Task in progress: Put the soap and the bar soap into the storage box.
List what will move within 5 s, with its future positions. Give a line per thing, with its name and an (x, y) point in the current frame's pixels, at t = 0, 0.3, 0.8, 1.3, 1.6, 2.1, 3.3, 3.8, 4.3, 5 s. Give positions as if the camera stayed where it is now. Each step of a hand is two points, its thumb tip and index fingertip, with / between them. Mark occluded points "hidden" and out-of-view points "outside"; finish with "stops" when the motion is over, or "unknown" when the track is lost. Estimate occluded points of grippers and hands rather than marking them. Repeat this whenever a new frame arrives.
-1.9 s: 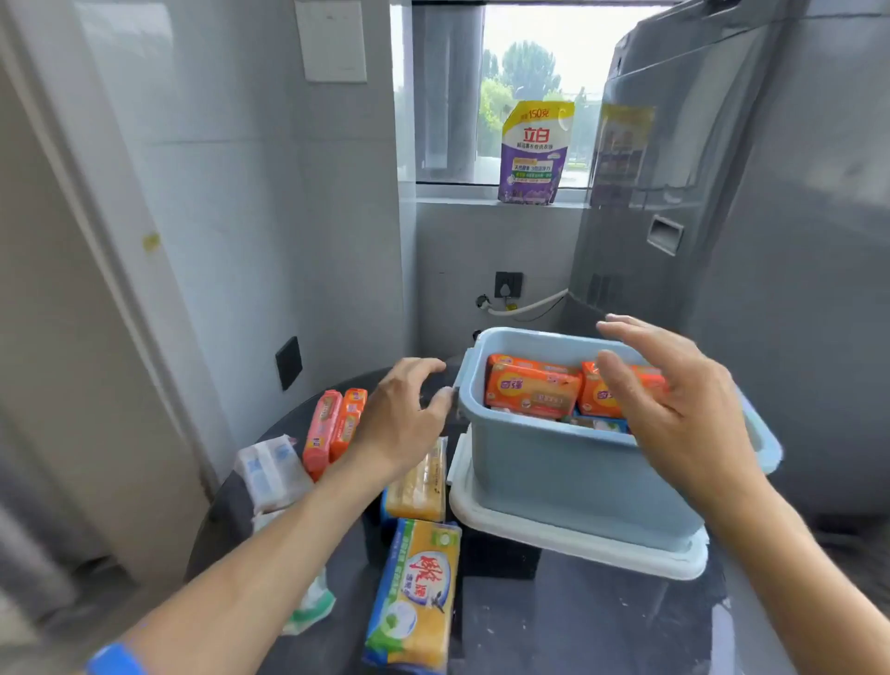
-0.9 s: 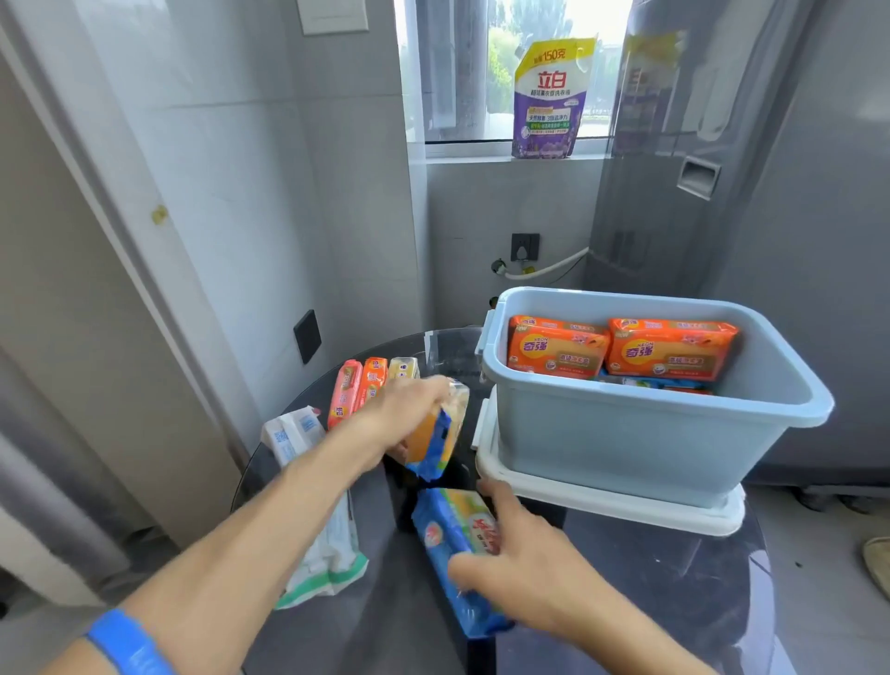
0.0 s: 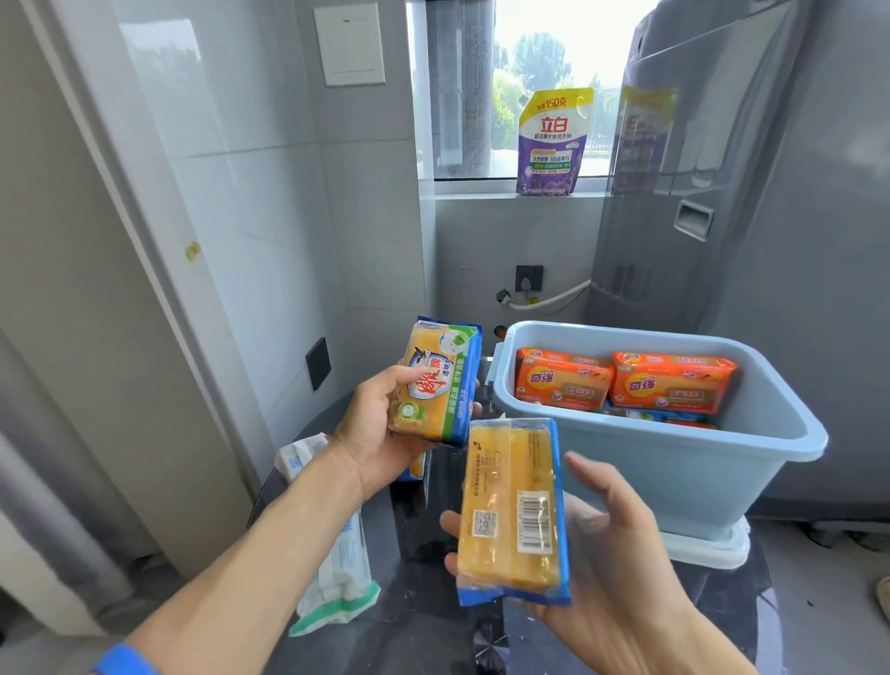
yellow and blue soap bar: (437, 380) (445, 386) (448, 389) (506, 341) (574, 371) (572, 386) (564, 378) stops
yellow and blue soap bar: (512, 511) (557, 488) (522, 503) (683, 358) (733, 314) (678, 375) (662, 384) stops
orange soap bar: (364, 422) (364, 422) (364, 422) hidden hidden hidden (356, 472) (357, 430) (365, 440) (328, 402)
orange soap bar: (384, 420) (384, 420) (384, 420) (384, 420) (384, 420) (384, 420) (384, 420) (382, 398) (406, 438) (368, 467)
left hand: (428, 375)/(450, 369) (437, 380)/(453, 372) (444, 384)/(463, 377) (504, 347)/(505, 311) (580, 380)/(590, 350) (556, 375)/(582, 352) (391, 410)/(388, 384) (359, 420)/(371, 414) (365, 436)/(363, 402) (339, 383)/(352, 386)
right hand: (549, 462)/(474, 472) (586, 459)/(501, 463) (536, 516)/(506, 470) (691, 366)/(718, 308) (719, 333)/(751, 273) (678, 384)/(652, 350) (463, 490)/(439, 466) (366, 436)/(364, 413) (383, 454)/(418, 445) (390, 500)/(383, 469)

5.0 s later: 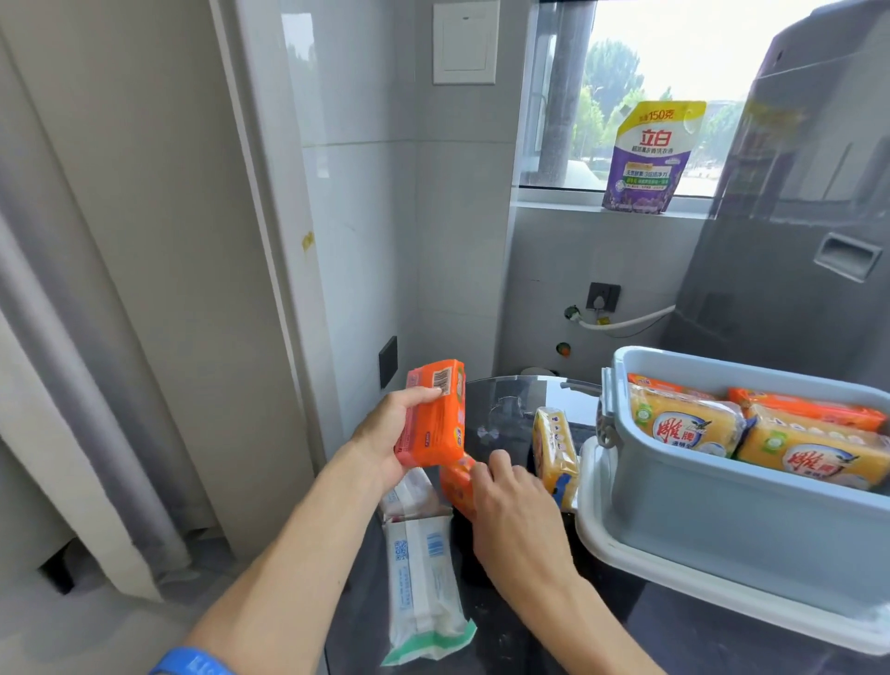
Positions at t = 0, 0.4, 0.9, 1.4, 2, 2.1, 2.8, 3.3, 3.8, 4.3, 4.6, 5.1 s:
orange soap bar: (432, 413) (465, 368) (656, 372) (697, 403) (731, 452) (731, 450) (705, 418) (714, 437) (708, 436) (699, 432) stops
orange soap bar: (460, 486) (526, 522) (818, 401) (822, 405) (840, 414) (841, 414) outside outside (852, 454) (855, 464) outside outside
yellow and blue soap bar: (555, 457) (555, 457) (555, 457) (555, 457) (555, 457) (555, 457) (555, 457) (555, 457) (555, 457) (555, 457) (555, 457) (553, 434)
left hand: (441, 393)/(453, 397) (470, 339)/(474, 331) (592, 320)/(673, 334) (722, 359)/(704, 362) (724, 443)/(747, 415) (713, 435)/(741, 416) (706, 413)/(732, 391) (709, 441)/(707, 410) (703, 441)/(701, 411) (690, 401)/(690, 384) (502, 410)/(501, 399) (436, 484)/(425, 449)
right hand: (483, 526)/(478, 491) (538, 503)/(555, 462) (828, 405)/(765, 377) (846, 409)/(780, 376) (856, 413)/(785, 383) (851, 414)/(781, 385) outside/(867, 390) outside (860, 485)/(827, 426) (855, 447)/(883, 470) (828, 449)/(810, 425) (526, 482)/(539, 466)

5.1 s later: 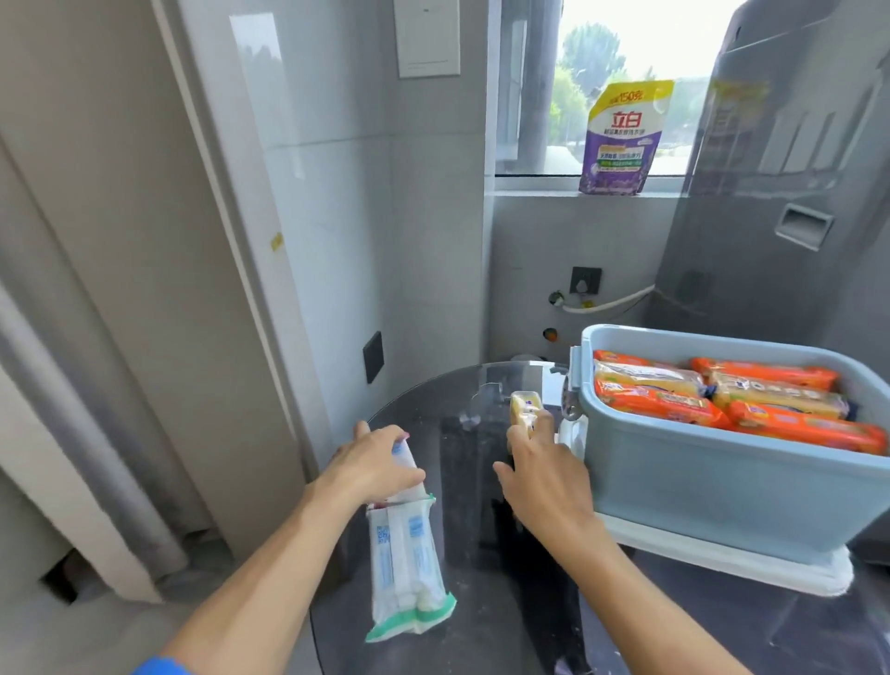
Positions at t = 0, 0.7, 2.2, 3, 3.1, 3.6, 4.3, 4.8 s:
yellow and blue soap bar: (527, 415) (601, 421) (530, 408) stops
white soap pack with rose print: (400, 470) (495, 467) (495, 467) (434, 414) (456, 395) (681, 341) (708, 341) (735, 358)
white and green soap pack: (406, 566) (406, 566) (406, 566) (456, 548) (484, 569) outside (822, 434) (611, 543)
left hand: (418, 469)/(408, 437) (499, 361)/(510, 350) (572, 369)/(573, 350) (427, 393)/(438, 402) (453, 372)/(464, 380) (580, 344)/(586, 326) (602, 356)/(594, 318) (618, 371)/(609, 331)
right hand: (503, 462)/(516, 446) (643, 418)/(632, 404) (708, 406)/(702, 397) (476, 598)/(493, 544) (507, 593)/(524, 540) outside (852, 445)/(813, 453) (825, 481)/(857, 491)

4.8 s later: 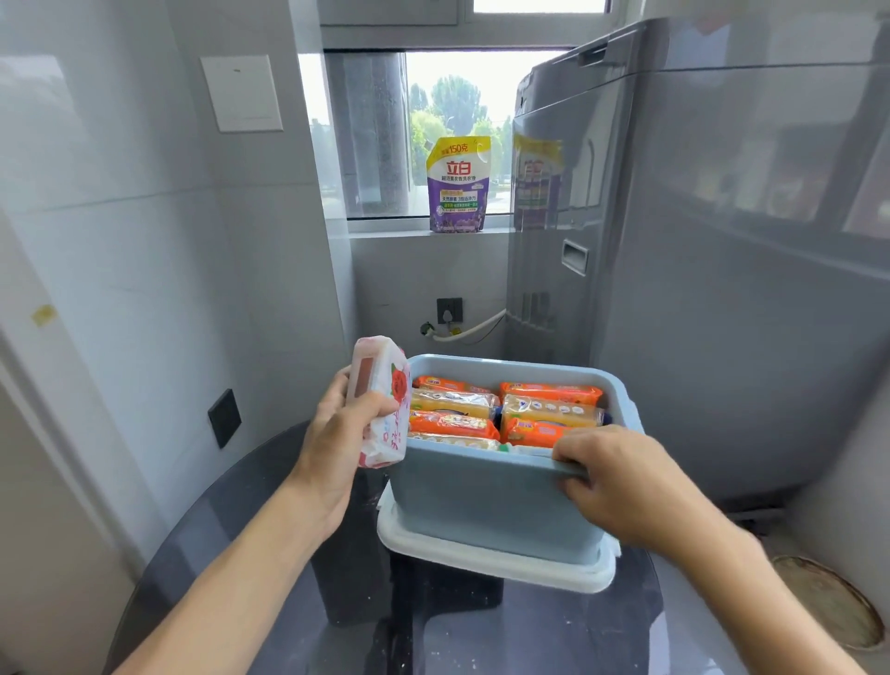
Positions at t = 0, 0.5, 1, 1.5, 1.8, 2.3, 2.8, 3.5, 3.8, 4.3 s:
white soap pack with rose print: (378, 401) (304, 366) (539, 383) (484, 454) (480, 463) (462, 455) (457, 453) (462, 447) (505, 417) (484, 436)
light blue storage box: (508, 459) (431, 525) (431, 525) (431, 525) (431, 525) (431, 525) (431, 525) (431, 525) (431, 525) (430, 517)
left hand: (395, 407)/(394, 370) (316, 356)/(338, 340) (499, 487)/(512, 475) (474, 499)/(490, 497) (462, 490)/(484, 497) (444, 477)/(441, 500) (415, 480)/(440, 483) (418, 474)/(436, 446) (394, 444)/(399, 445) (323, 442)/(340, 441)
right hand: (567, 472)/(582, 476) (396, 444)/(416, 388) (540, 361)/(546, 373) (476, 445)/(515, 447) (469, 444)/(515, 448) (471, 464)/(484, 433) (467, 463)/(460, 400) (459, 448)/(454, 413) (503, 391)/(530, 344) (483, 408)/(510, 364)

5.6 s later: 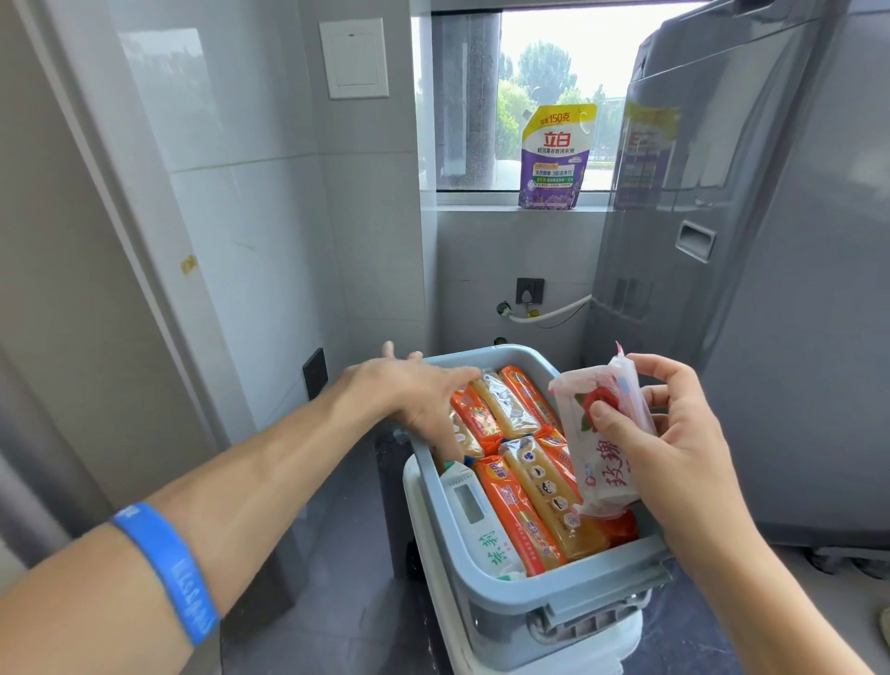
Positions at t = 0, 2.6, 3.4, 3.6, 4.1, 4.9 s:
white soap pack with rose print: (605, 434) (465, 400) (455, 449) (453, 460) (447, 415) (447, 415)
light blue storage box: (528, 498) (528, 498) (532, 483) (528, 491) (525, 488) (546, 486)
left hand: (464, 467)/(475, 382) (473, 401)/(518, 394) (402, 363)/(442, 365) (407, 363)/(439, 367) (433, 429)/(434, 406) (478, 426)/(457, 406)
right hand: (592, 405)/(622, 365) (460, 435)/(462, 407) (360, 426)/(380, 373) (397, 405)/(391, 377) (469, 394)/(461, 361) (581, 417)/(582, 413)

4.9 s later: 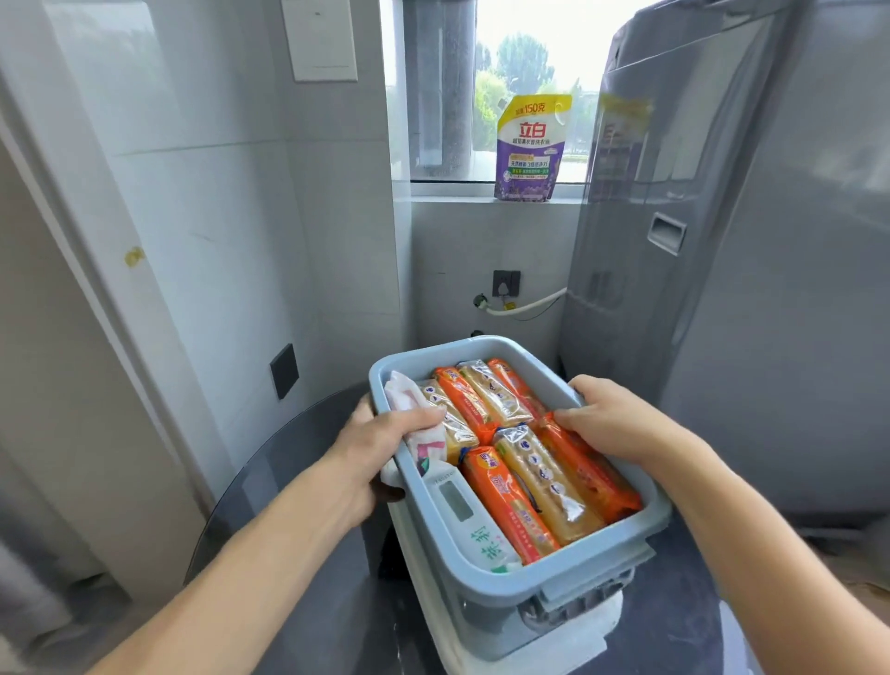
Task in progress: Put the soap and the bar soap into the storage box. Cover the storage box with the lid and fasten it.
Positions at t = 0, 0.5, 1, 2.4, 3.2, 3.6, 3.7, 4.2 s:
light blue storage box: (515, 487) (493, 473) (411, 424) (331, 475) (479, 498) (479, 498) (479, 498) (495, 452)
white lid with handle: (501, 640) (501, 640) (501, 640) (645, 405) (505, 411) (487, 414) (483, 420) (494, 381)
left hand: (447, 426)/(426, 404) (415, 439)/(412, 414) (316, 447)/(357, 371) (423, 490)/(416, 482) (400, 423)/(390, 400) (396, 436)/(373, 406) (385, 440)/(358, 404) (389, 392)/(406, 368)
right hand: (553, 413)/(554, 409) (553, 443)/(553, 445) (486, 411)/(488, 409) (685, 408)/(692, 407) (542, 431)/(582, 486) (517, 446)/(518, 421) (502, 457)/(505, 433) (586, 377)/(575, 370)

